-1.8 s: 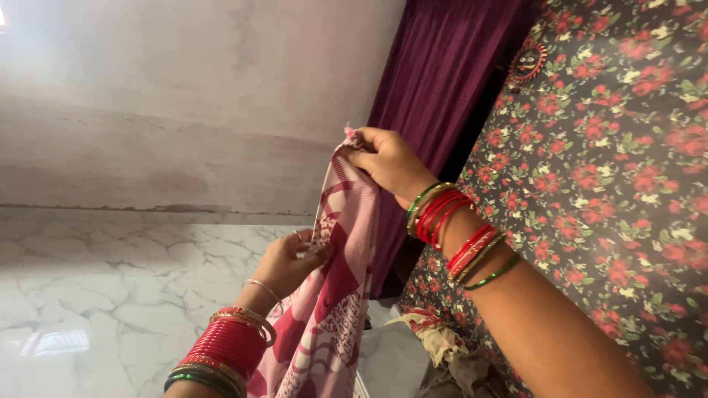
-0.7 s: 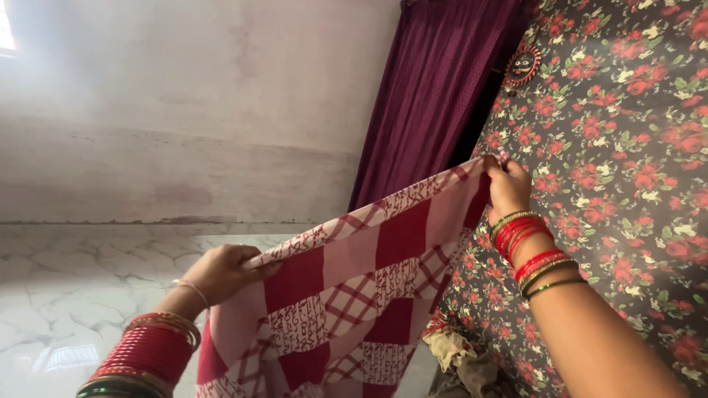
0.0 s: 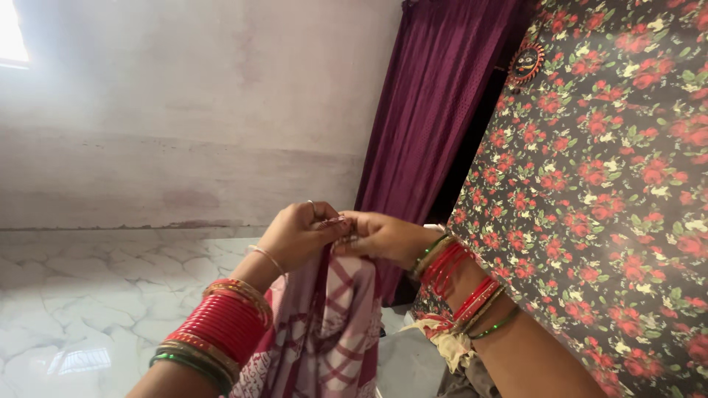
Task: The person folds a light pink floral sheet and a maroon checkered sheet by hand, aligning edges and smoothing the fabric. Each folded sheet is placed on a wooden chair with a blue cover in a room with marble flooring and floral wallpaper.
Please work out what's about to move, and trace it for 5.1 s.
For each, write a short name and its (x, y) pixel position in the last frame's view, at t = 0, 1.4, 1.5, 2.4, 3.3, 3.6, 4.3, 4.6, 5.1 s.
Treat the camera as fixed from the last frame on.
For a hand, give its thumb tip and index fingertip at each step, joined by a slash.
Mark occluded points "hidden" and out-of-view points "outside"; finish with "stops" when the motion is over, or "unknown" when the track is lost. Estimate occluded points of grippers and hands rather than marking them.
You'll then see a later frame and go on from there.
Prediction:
maroon and pink checkered sheet: (321, 326) (351, 299) (346, 300) (355, 304) (357, 306) (327, 295) (321, 320) (330, 325) (334, 325)
left hand: (340, 228)/(339, 224) (234, 224)/(219, 236) (226, 213)/(223, 226) (236, 198)/(242, 203) (238, 233)/(224, 229) (189, 219)/(205, 222) (325, 227)/(329, 231) (342, 207)/(353, 223) (349, 185)/(351, 219)
right hand: (343, 246)/(323, 232) (478, 204)/(470, 201) (476, 205)/(469, 201) (478, 214)/(473, 213) (491, 208)/(484, 203) (452, 189)/(453, 181) (355, 221)/(352, 218) (357, 208)/(353, 203) (367, 204)/(363, 197)

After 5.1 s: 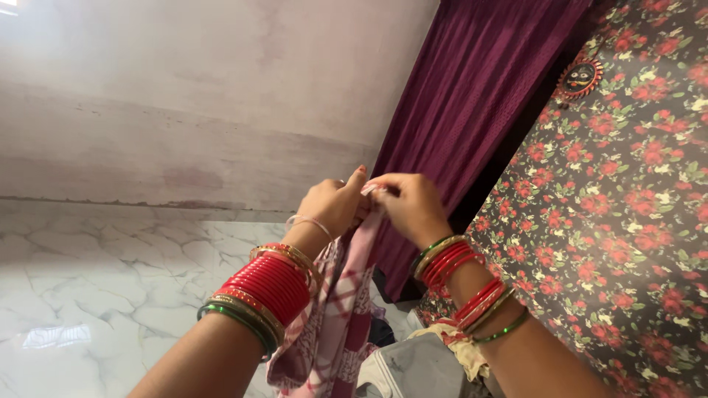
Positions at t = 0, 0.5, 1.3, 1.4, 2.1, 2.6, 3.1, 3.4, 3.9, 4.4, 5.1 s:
maroon and pink checkered sheet: (335, 310) (353, 277) (362, 270) (358, 267) (348, 265) (343, 170) (309, 199) (307, 218) (307, 236) (287, 315) (311, 181)
left hand: (361, 170)/(358, 205) (340, 275)/(323, 243) (285, 168)/(274, 153) (280, 154)/(274, 133) (278, 166)/(285, 172) (280, 71)/(288, 55) (206, 54)/(197, 63) (203, 69)/(193, 91) (217, 126)/(216, 132) (196, 288)/(166, 282) (200, 16)/(251, 14)
right hand: (377, 191)/(372, 183) (417, 126)/(410, 126) (520, 168)/(513, 167) (519, 171)/(512, 168) (459, 208)/(444, 215) (460, 105)/(459, 82) (457, 121)/(444, 118) (435, 155)/(434, 166) (440, 169)/(429, 165) (398, 272)/(398, 280) (455, 61)/(448, 48)

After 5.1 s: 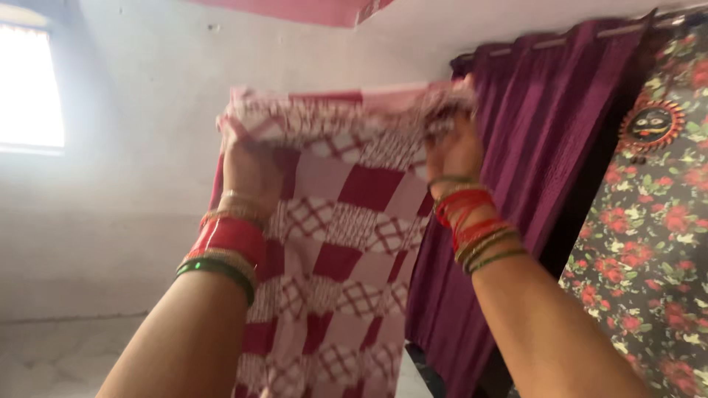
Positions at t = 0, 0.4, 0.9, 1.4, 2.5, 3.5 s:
maroon and pink checkered sheet: (334, 243) (353, 179) (342, 208) (357, 202) (380, 218) (375, 245)
left hand: (227, 114)/(270, 105) (282, 48)/(295, 63) (257, 60)/(265, 68) (291, 92)/(285, 66) (256, 77)/(262, 91) (249, 120)/(260, 117)
right hand: (461, 113)/(453, 103) outside (518, 83)/(505, 76) (529, 76)/(529, 54) (595, 51)/(588, 49) (578, 118)/(563, 117)

